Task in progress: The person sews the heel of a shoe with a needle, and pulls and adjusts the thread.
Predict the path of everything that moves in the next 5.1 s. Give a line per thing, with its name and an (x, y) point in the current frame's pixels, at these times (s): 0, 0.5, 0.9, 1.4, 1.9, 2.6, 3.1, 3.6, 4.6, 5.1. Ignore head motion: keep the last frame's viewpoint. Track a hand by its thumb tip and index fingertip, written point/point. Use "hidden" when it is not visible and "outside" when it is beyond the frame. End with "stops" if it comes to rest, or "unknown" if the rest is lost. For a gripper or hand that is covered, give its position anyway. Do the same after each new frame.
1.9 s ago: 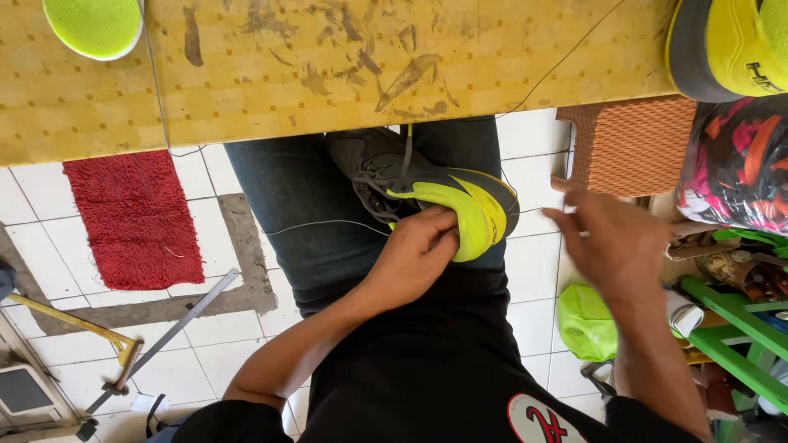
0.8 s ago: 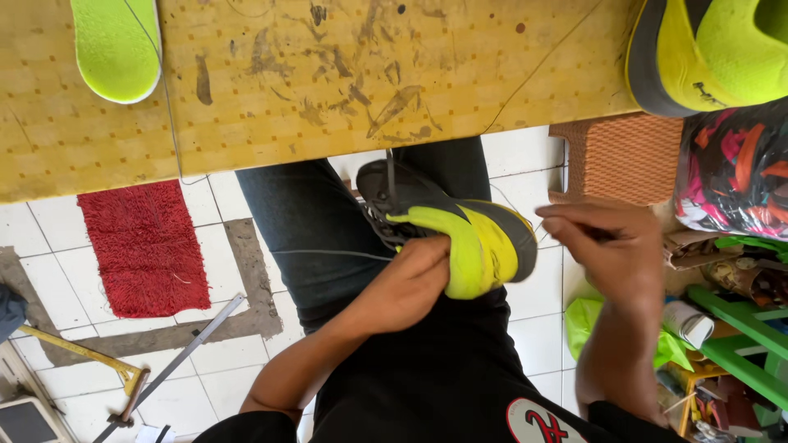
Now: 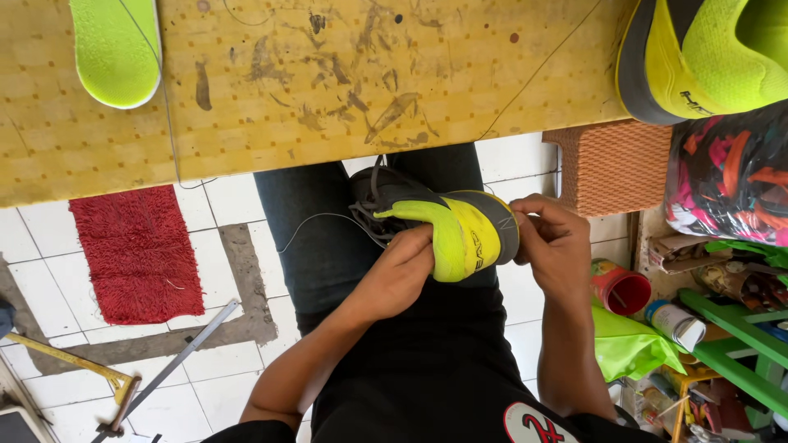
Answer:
neon yellow and grey sneaker: (443, 228) (439, 228) (442, 227) (445, 222) (445, 230) (440, 231) (430, 225) (428, 226) stops
wooden-handled sewing needle (awl): (537, 223) (536, 227) (535, 231) hidden hidden hidden (502, 227) (499, 254) (498, 251) (495, 238)
thin grey sewing thread: (332, 215) (326, 210) (336, 202) (329, 192) (345, 232) (340, 227) (325, 206) stops
left hand: (439, 233)/(466, 249) (431, 235)/(451, 263) (422, 246)/(428, 276) (406, 234)/(422, 261) (473, 260)/(483, 262) (464, 250)/(473, 268) (456, 286)/(451, 261) (456, 270)/(455, 265) (461, 272)/(459, 268) (469, 265)/(453, 275)
right hand: (518, 214)/(508, 208) (544, 243)/(551, 217) (484, 262)/(510, 232) (489, 254)/(527, 274) (498, 269)/(530, 264) (488, 274)/(531, 284) (505, 212)/(505, 200) (512, 258)/(496, 250) (511, 257)/(502, 253) (493, 240)/(499, 241)

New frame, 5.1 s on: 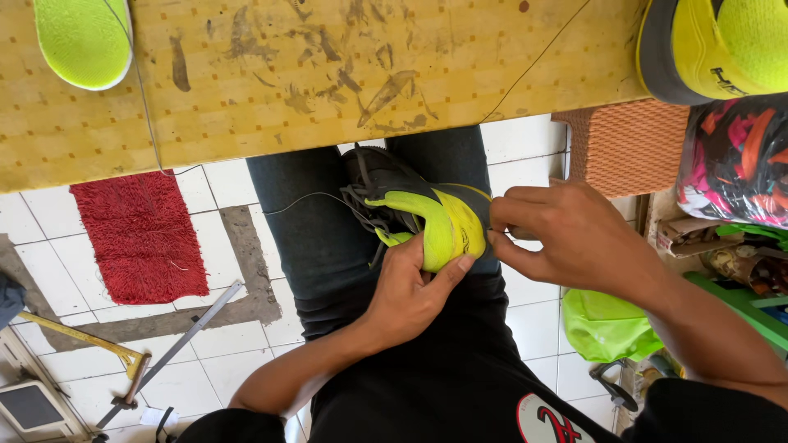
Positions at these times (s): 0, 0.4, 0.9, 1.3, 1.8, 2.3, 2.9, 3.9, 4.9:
wooden-handled sewing needle (awl): (497, 229) (508, 231) (509, 228) (508, 230) (511, 228) (514, 222) (511, 229) (522, 233) (622, 257)
thin grey sewing thread: (315, 193) (313, 183) (324, 229) (324, 230) (322, 222) (291, 174) (311, 221) (320, 216) (317, 219)
left hand: (469, 258)/(453, 268) (419, 254)/(417, 259) (449, 242)/(444, 254) (453, 250)/(466, 255) (449, 243)/(457, 256) (381, 239)/(383, 250) (458, 247)/(461, 257) (457, 240)/(467, 255) (462, 246)/(463, 253)
right hand: (496, 231)/(502, 233) (513, 237)/(518, 237) (516, 239)/(526, 231) (530, 240)/(530, 238) (534, 237)/(534, 237) (519, 231)/(529, 232) (515, 239)/(526, 235) (524, 229)/(544, 239) (588, 245)/(588, 265)

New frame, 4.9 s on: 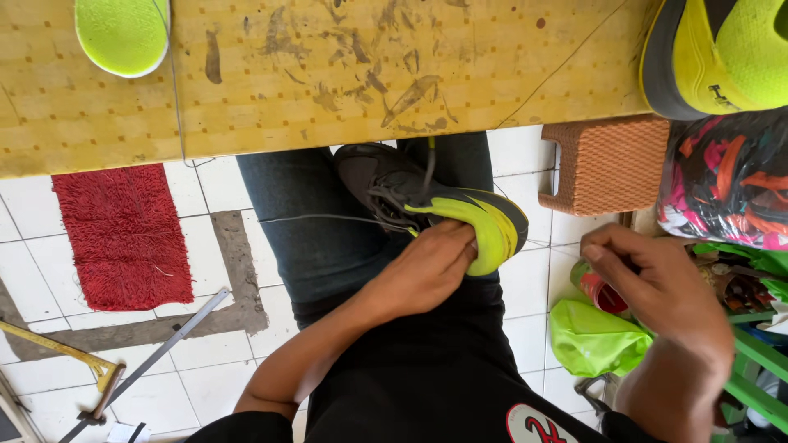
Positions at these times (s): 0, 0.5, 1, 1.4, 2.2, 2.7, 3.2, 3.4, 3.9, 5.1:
neon yellow and grey sneaker: (441, 208) (465, 214) (451, 200) (449, 208) (452, 210) (449, 216) (443, 221) (435, 223) stops
wooden-handled sewing needle (awl): (622, 261) (575, 221) (558, 210) (544, 201) hidden hidden (542, 241) (523, 220) (515, 252) (512, 245)
thin grey sewing thread: (332, 217) (333, 207) (328, 190) (337, 187) (334, 179) (335, 197) (325, 199) (320, 195) (318, 196) (319, 204)
left hand: (473, 247)/(472, 255) (457, 228)/(489, 228) (422, 212)/(452, 217) (425, 241)/(441, 248) (461, 242)/(480, 231) (467, 234)/(478, 225) (466, 245)/(476, 237) (454, 249)/(460, 251) (441, 256)/(444, 268) (467, 263)/(481, 251)
right hand: (590, 250)/(590, 269) (548, 206)/(538, 200) (532, 225)/(533, 204) (485, 241)/(515, 204) (501, 237)/(516, 195) (492, 253)/(533, 268) (513, 259)/(532, 232) (553, 169)/(574, 176) (516, 259)/(510, 244) (526, 248)/(526, 252)

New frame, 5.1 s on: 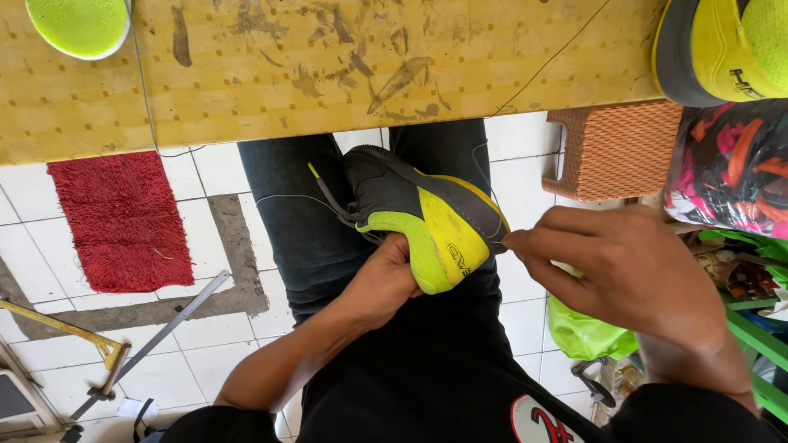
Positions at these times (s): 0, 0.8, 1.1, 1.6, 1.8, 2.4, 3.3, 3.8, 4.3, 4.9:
neon yellow and grey sneaker: (424, 220) (420, 214) (427, 201) (430, 200) (432, 196) (435, 201) (440, 193) (432, 197) (424, 210) (422, 201)
wooden-handled sewing needle (awl): (505, 244) (498, 236) (507, 224) (508, 217) (510, 214) (524, 225) (538, 205) (675, 246) (523, 171) hidden
thin grey sewing thread: (303, 197) (300, 185) (300, 178) (300, 183) (305, 189) (307, 194) (305, 188) (291, 195) (289, 203) (305, 189)
left hand: (459, 259)/(474, 245) (443, 255)/(468, 231) (394, 251)/(396, 257) (438, 231)/(430, 242) (448, 233)/(457, 239) (442, 250)/(451, 258) (439, 219)/(454, 223) (421, 219)/(435, 230) (387, 217)/(429, 218) (382, 197)/(417, 217)
right hand: (520, 247)/(520, 251) (507, 240)/(517, 242) (516, 230)/(523, 228) (542, 227)/(532, 223) (552, 224)/(529, 212) (547, 208)/(543, 235) (572, 197)/(558, 201) (619, 261)/(600, 215) (504, 168)/(475, 157) (546, 230)/(541, 220)

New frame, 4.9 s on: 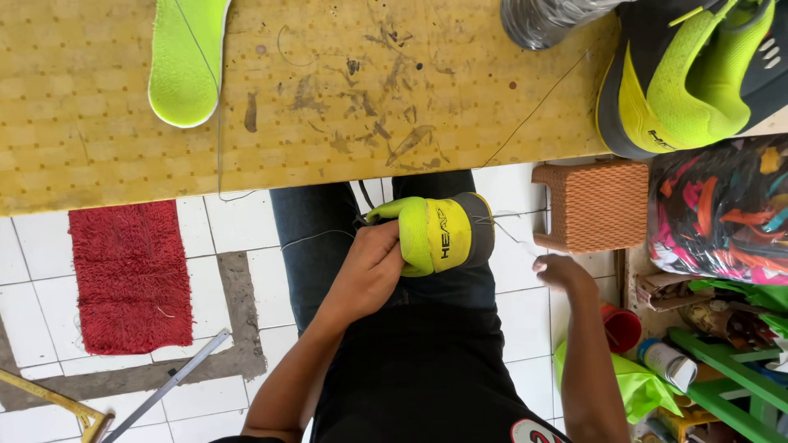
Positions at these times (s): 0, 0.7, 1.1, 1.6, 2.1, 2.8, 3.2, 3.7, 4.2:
neon yellow and grey sneaker: (431, 233) (449, 219) (459, 223) (453, 241) (443, 244) (429, 257) (425, 259) (429, 258) (435, 254)
wooden-handled sewing needle (awl): hidden hidden hidden hidden hidden (499, 219) (490, 266) (492, 264) (499, 262)
thin grey sewing thread: (324, 233) (361, 245) (347, 207) (344, 234) (342, 234) (324, 237) (324, 238) (327, 240) (333, 245)
left hand: (398, 230)/(427, 246) (289, 270)/(288, 289) (442, 239)/(465, 228) (465, 262)/(469, 260) (452, 251)/(456, 241) (429, 254)/(434, 230) (431, 267)/(430, 234) (435, 261)/(439, 234) (464, 271)/(463, 240)
right hand: (539, 275)/(534, 266) (490, 224)/(533, 235) (493, 237)/(491, 231) (490, 259)/(516, 263) (480, 264)/(515, 267) (497, 208)/(494, 206) (505, 268)/(492, 265) (512, 274)/(495, 264) (518, 271)/(512, 265)

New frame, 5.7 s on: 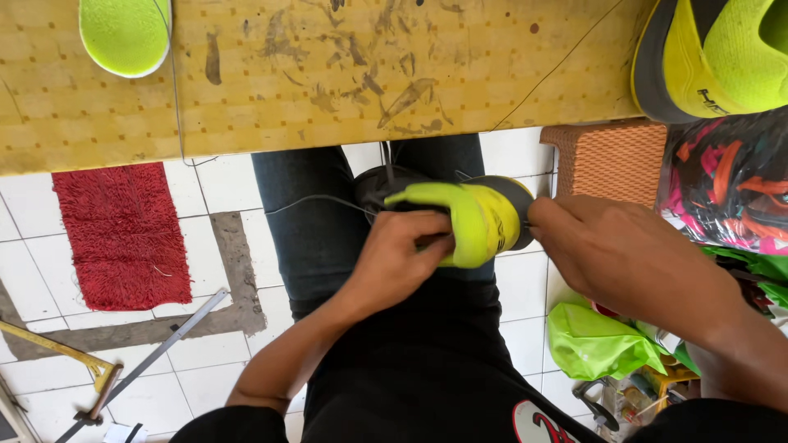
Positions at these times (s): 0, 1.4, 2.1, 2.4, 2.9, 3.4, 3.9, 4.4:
neon yellow and grey sneaker: (452, 215) (482, 210) (447, 189) (426, 204) (430, 224) (424, 246) (433, 204) (443, 197)
wooden-handled sewing needle (awl): (532, 223) hidden (557, 214) (526, 202) (630, 246) (537, 245) (553, 243) hidden
thin grey sewing thread: (323, 197) (326, 186) (316, 188) (302, 195) (290, 197) (292, 212) (305, 206) (320, 192)
left hand: (448, 239)/(449, 246) (477, 230)/(491, 227) (429, 205)/(404, 233) (462, 258)/(433, 216) (460, 267)/(438, 250) (436, 315)/(432, 271) (434, 248)/(437, 213) (404, 204)/(434, 203)
right hand: (556, 237)/(569, 242) (638, 189)/(662, 236) (499, 203)/(516, 156) (495, 185)/(495, 202) (571, 239)/(567, 224) (490, 226)/(494, 228) (570, 252)/(568, 258) (495, 209)/(509, 166)

